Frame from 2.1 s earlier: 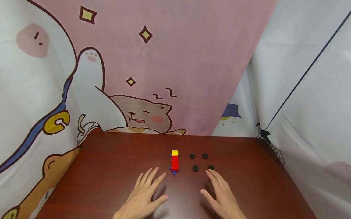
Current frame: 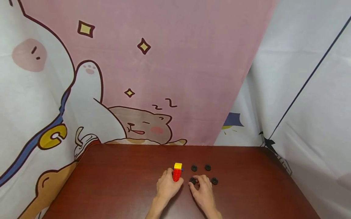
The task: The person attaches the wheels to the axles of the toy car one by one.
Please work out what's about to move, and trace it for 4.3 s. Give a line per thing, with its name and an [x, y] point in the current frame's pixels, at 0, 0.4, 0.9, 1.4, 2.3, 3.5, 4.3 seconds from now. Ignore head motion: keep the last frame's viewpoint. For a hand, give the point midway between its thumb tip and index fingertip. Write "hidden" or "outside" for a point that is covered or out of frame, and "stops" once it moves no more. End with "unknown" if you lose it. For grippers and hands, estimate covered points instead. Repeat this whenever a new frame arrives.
red, yellow and blue toy car: [177, 173] [179, 162] [181, 163] [183, 163] [183, 164] stops
black toy wheel: [193, 181] [190, 171] [186, 172] [186, 172] [186, 173] hidden hidden
left hand: [182, 176] [184, 164] [185, 165] [187, 166] [187, 169] stops
right hand: [195, 181] [193, 171] [189, 172] [188, 173] [190, 172] [189, 174] [189, 175]

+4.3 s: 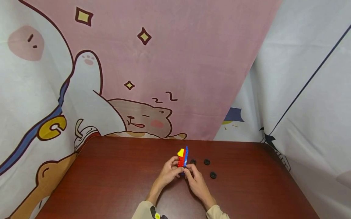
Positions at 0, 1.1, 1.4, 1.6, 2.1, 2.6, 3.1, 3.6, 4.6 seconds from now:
red, yellow and blue toy car: [183, 161] [185, 166] [184, 167] [183, 169] [185, 172] stops
black toy wheel: [213, 175] [213, 175] [213, 175] [213, 175] [213, 175] [213, 175] [214, 174] [211, 174] [190, 165]
right hand: [188, 170] [192, 165] [191, 166] [190, 167] [191, 165] [194, 165] [215, 171] [212, 173] [193, 164]

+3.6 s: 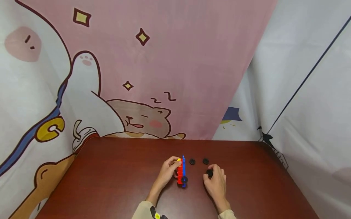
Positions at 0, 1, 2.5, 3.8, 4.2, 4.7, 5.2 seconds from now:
black toy wheel: [210, 173] [189, 165] [187, 164] [186, 165] [187, 165] [189, 164] [190, 164]
right hand: [211, 172] [192, 164] [191, 164] [191, 164] [190, 164] [191, 164] [196, 163]

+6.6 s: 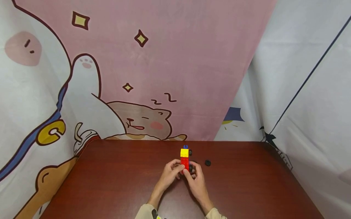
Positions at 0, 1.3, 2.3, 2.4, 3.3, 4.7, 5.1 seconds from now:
black toy wheel: [190, 153] [180, 151] [177, 150] stops
black toy wheel: [194, 163] [194, 163] [191, 164] [192, 164] [180, 165] hidden hidden
left hand: [188, 166] [186, 161] [185, 161] [185, 160] [184, 159] [184, 162] [184, 162]
right hand: [191, 166] [192, 166] [195, 164] [194, 164] [185, 165] stops

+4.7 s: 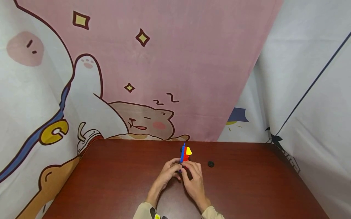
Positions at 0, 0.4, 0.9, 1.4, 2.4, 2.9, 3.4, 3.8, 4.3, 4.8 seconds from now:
red, yellow and blue toy car: [185, 158] [185, 158] [186, 158] [185, 158] [187, 164] [183, 167] stops
black toy wheel: [211, 164] [211, 164] [211, 164] [211, 164] [211, 164] [211, 164] [211, 164] [211, 164] [211, 164] [204, 163]
right hand: [185, 167] [186, 166] [185, 167] [186, 167] [191, 164] [187, 166] [204, 162] [217, 163] [214, 164] [206, 162]

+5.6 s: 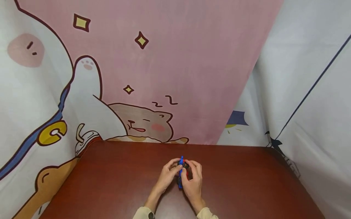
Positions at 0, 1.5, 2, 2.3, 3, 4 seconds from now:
black toy wheel: [185, 165] hidden hidden [175, 163] [178, 160] hidden

